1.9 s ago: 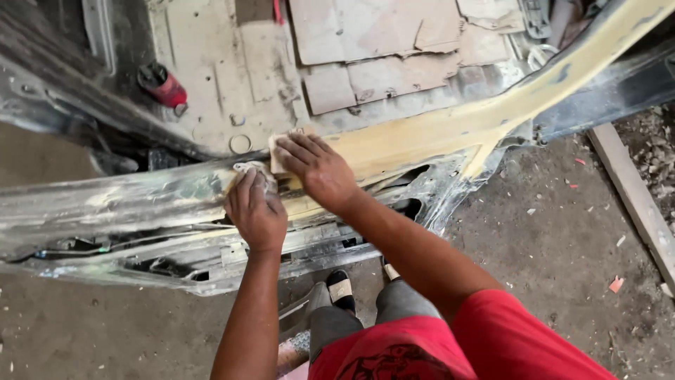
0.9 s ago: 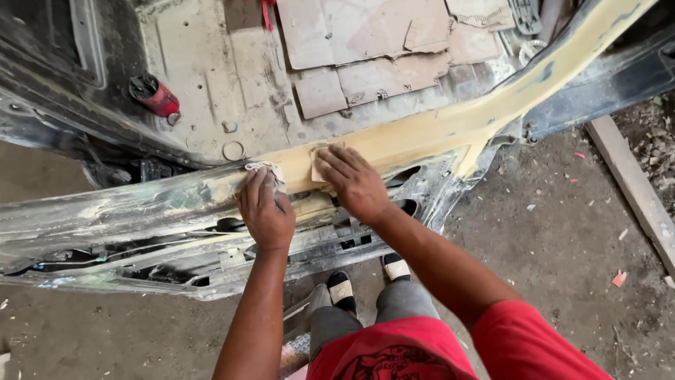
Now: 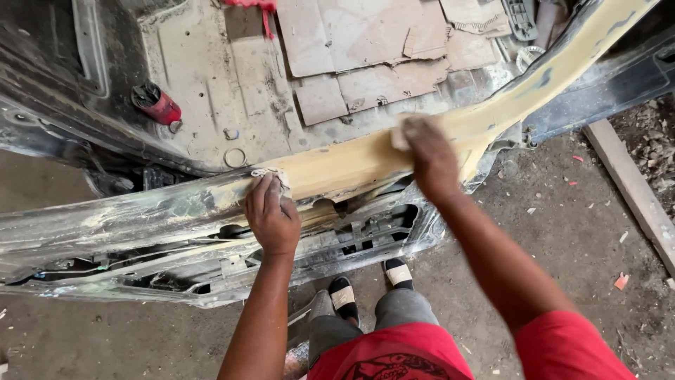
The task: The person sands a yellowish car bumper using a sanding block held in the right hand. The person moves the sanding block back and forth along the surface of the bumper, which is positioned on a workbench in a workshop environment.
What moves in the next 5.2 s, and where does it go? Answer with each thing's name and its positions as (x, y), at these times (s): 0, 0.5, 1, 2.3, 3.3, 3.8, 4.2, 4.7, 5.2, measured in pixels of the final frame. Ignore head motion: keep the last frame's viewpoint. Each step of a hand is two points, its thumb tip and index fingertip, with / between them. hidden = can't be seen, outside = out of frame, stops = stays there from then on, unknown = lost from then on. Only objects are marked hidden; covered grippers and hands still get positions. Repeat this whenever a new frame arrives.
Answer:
folded sandpaper pad: (404, 134) (390, 145) (378, 136) (345, 157) (458, 126) (343, 164) (358, 160) (427, 133) (433, 131)
right hand: (417, 136)/(409, 123) (401, 162)/(393, 143) (388, 141)/(377, 125) (341, 169)/(331, 165) (468, 134)/(449, 132) (345, 179)/(332, 170) (371, 164)/(355, 158) (426, 140)/(411, 141) (441, 136)/(426, 132)

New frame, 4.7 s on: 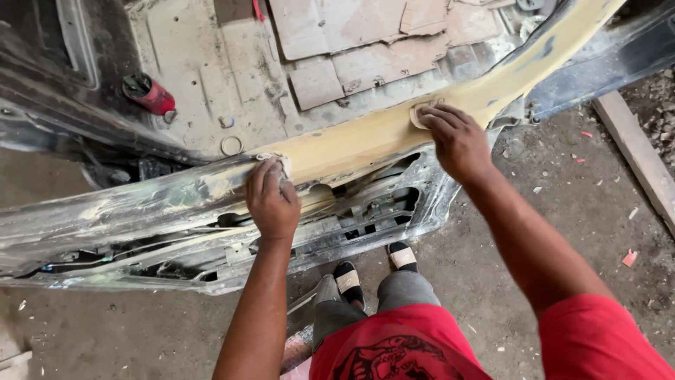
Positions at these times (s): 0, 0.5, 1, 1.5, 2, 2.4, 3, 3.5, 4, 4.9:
folded sandpaper pad: (423, 115) (429, 113) (422, 115) (437, 107) (427, 114) (359, 143) (426, 118) (388, 125) (290, 169) (394, 136)
crumpled white rag: (275, 164) (271, 163) (270, 163) (270, 162) (267, 161) (270, 159) (269, 162) (267, 160) (250, 156) (258, 167)
left hand: (281, 179)/(278, 164) (277, 179)/(274, 163) (279, 178)/(275, 163) (277, 179)/(273, 163) (276, 176)/(273, 162) (276, 178)/(274, 163) (275, 177)/(273, 163) (274, 175)/(271, 162) (245, 168)/(242, 153) (255, 180)/(253, 166)
right hand: (422, 123)/(406, 124) (438, 117)/(422, 114) (422, 127)/(414, 123) (438, 118)/(430, 115) (436, 117)/(420, 113) (368, 152)/(355, 147) (433, 124)/(416, 122) (392, 150)/(379, 129) (312, 174)/(290, 171) (396, 146)/(392, 134)

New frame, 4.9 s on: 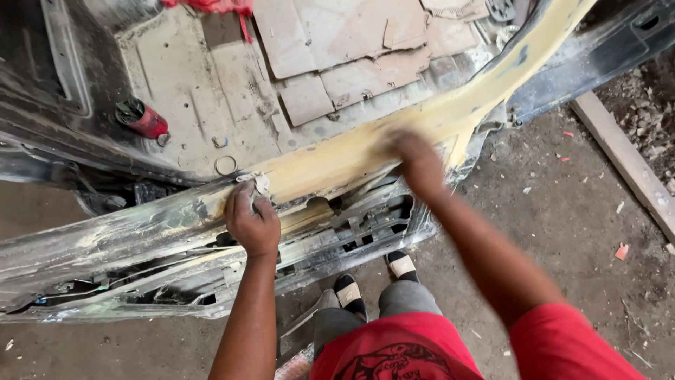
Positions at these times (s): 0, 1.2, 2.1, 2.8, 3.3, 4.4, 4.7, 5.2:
folded sandpaper pad: (388, 145) (520, 127) (460, 113) (416, 124) (424, 127) (476, 109) (507, 104) (485, 95)
crumpled white rag: (256, 184) (491, 61) (364, 141) (184, 207) (338, 175) (393, 133) (423, 127) (451, 110)
left hand: (254, 196)/(252, 183) (487, 78)/(496, 61) (363, 155)/(365, 143) (184, 218)/(176, 206) (348, 188)/(342, 173) (398, 134)/(402, 129) (427, 133)/(422, 128) (457, 121)/(459, 116)
right hand: (390, 153)/(386, 142) (516, 134)/(512, 123) (469, 123)/(465, 115) (423, 137)/(417, 131) (431, 135)/(426, 128) (486, 120)/(481, 109) (518, 117)/(512, 110) (493, 112)/(487, 100)

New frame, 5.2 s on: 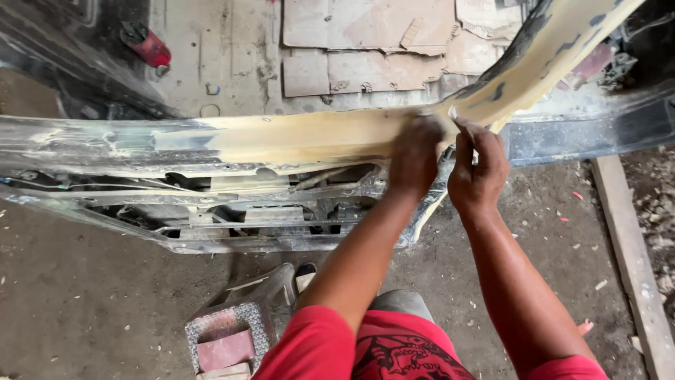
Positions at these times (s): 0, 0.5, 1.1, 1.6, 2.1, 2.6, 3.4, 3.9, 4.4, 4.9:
folded sandpaper pad: (458, 117) (517, 131) (521, 135) (473, 74) (468, 90) (407, 133) (421, 126) (359, 142) (300, 132) (295, 150)
crumpled white rag: (432, 125) (476, 100) (546, 29) (361, 128) (363, 124) (369, 129) (372, 128) (292, 134) (262, 129) (264, 134)
left hand: (435, 137)/(439, 133) (473, 115)/(478, 98) (531, 58)/(539, 34) (356, 144)/(359, 138) (362, 146)/(364, 134) (365, 149)/(366, 133) (366, 151)/(368, 138) (294, 146)/(293, 132) (258, 147)/(258, 134) (255, 146)/(253, 135)
right hand: (462, 136)/(458, 122) (515, 141)/(517, 128) (520, 147)/(521, 133) (478, 87)/(466, 78) (478, 118)/(453, 95) (423, 139)/(402, 125) (425, 134)/(409, 120) (375, 146)/(353, 137) (309, 152)/(300, 142) (305, 160)/(289, 151)

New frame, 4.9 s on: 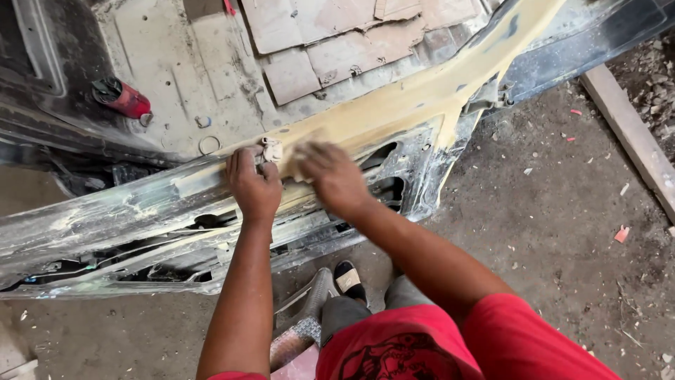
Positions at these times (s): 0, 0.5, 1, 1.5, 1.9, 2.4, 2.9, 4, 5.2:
folded sandpaper pad: (306, 157) (317, 151) (342, 137) (352, 133) (386, 115) (377, 126) (365, 123) (366, 124) (427, 103)
crumpled white rag: (270, 150) (240, 155) (238, 155) (238, 157) (240, 154) (234, 157) (230, 157) (237, 167) (414, 112)
left hand: (264, 164)/(258, 153) (231, 164)/(226, 154) (231, 166)/(226, 157) (231, 167)/(225, 158) (232, 168)/(225, 156) (226, 164)/(221, 154) (223, 164)/(218, 155) (248, 170)/(242, 162) (414, 127)/(415, 119)
right hand: (318, 166)/(300, 160) (321, 154)/(306, 153) (348, 145)/(331, 146) (364, 145)/(341, 136) (377, 127)/(366, 121) (368, 142)/(367, 134) (376, 138)/(357, 125) (371, 137)/(360, 123) (440, 115)/(429, 99)

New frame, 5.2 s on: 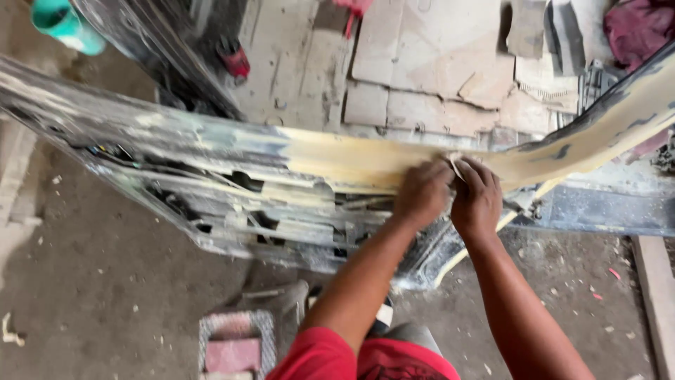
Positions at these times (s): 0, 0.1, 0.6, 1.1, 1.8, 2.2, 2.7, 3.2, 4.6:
folded sandpaper pad: (457, 166) (456, 178) (333, 169) (382, 164) (344, 162) (459, 181) (441, 179) (382, 162) (409, 163)
crumpled white rag: (443, 169) (437, 181) (254, 156) (262, 145) (274, 146) (269, 149) (265, 147) (308, 147) (305, 146)
left hand: (438, 181)/(441, 175) (434, 191)/(431, 171) (248, 170)/(245, 160) (258, 159)/(254, 149) (270, 155)/(267, 148) (266, 155)/(263, 148) (258, 154)/(258, 147) (309, 160)/(303, 151) (304, 157)/(303, 145)
right hand: (463, 180)/(460, 164) (462, 192)/(460, 175) (328, 177)/(322, 171) (375, 167)/(371, 157) (346, 170)/(345, 158) (462, 184)/(450, 176) (444, 180)/(436, 173) (381, 170)/(378, 162) (404, 173)/(403, 158)

